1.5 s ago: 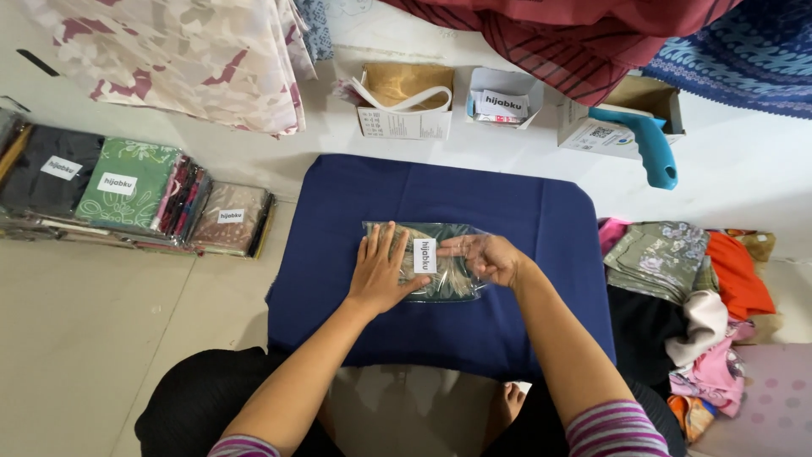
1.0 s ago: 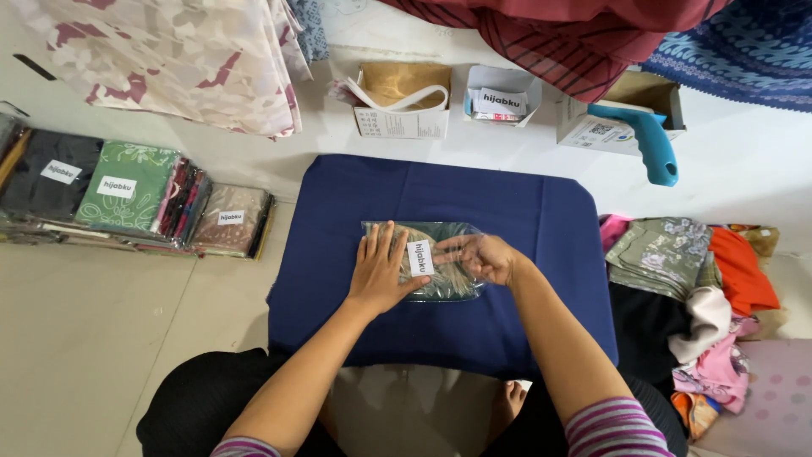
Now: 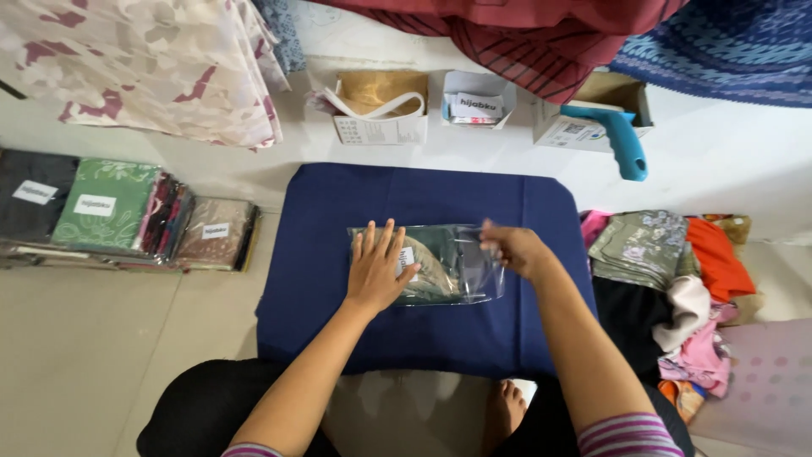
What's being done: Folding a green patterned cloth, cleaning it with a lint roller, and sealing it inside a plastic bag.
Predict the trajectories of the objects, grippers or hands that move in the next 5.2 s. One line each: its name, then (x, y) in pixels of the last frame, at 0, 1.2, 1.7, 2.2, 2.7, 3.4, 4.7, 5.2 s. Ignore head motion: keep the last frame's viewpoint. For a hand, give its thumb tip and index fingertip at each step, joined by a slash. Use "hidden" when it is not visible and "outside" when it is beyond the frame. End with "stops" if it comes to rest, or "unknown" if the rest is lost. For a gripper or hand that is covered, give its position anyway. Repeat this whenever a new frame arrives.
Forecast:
clear plastic bag with folded green patterned cloth and label: (421, 264) (421, 262) (415, 299) (446, 206) (426, 273) (429, 267) (422, 266) (423, 264)
left hand: (419, 265)/(402, 231) (412, 274)/(398, 236) (407, 236)/(392, 240) (391, 199)/(387, 197) (383, 200)/(372, 199) (395, 310)/(395, 306) (422, 246)/(409, 216) (422, 246)/(409, 216)
right hand: (485, 227)/(482, 237) (411, 259)/(416, 226) (461, 259)/(468, 264) (494, 214)/(503, 204) (487, 206)/(494, 207) (474, 314)/(476, 311) (428, 253)/(435, 219) (427, 252)/(433, 219)

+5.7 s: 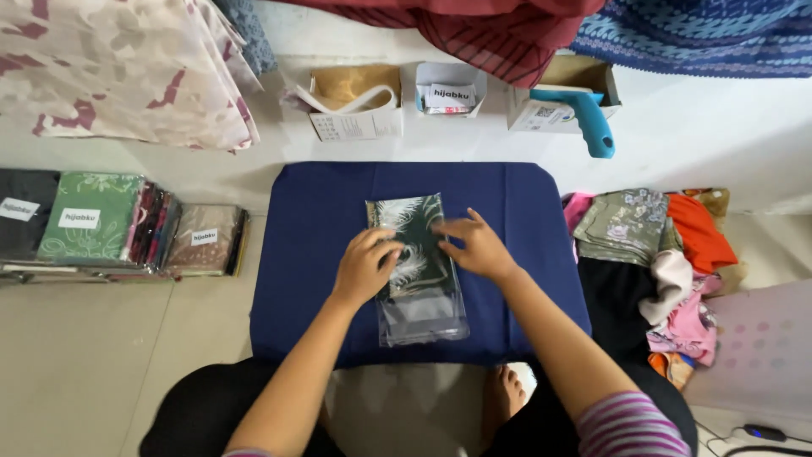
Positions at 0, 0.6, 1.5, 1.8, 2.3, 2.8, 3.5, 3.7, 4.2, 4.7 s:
clear plastic bag with folded green patterned cloth and label: (414, 259) (413, 260) (409, 245) (409, 245) (412, 243) (410, 240) stops
left hand: (398, 253)/(402, 247) (379, 316)/(382, 309) (369, 281)/(367, 288) (371, 275)/(366, 282) (403, 264)/(403, 239) (419, 230)/(401, 203) (408, 231)/(404, 200) stops
right hand: (437, 246)/(433, 230) (460, 301)/(453, 295) (456, 269)/(455, 276) (455, 269)/(460, 274) (454, 268)/(459, 277) (448, 251)/(458, 258) (408, 235)/(410, 205) stops

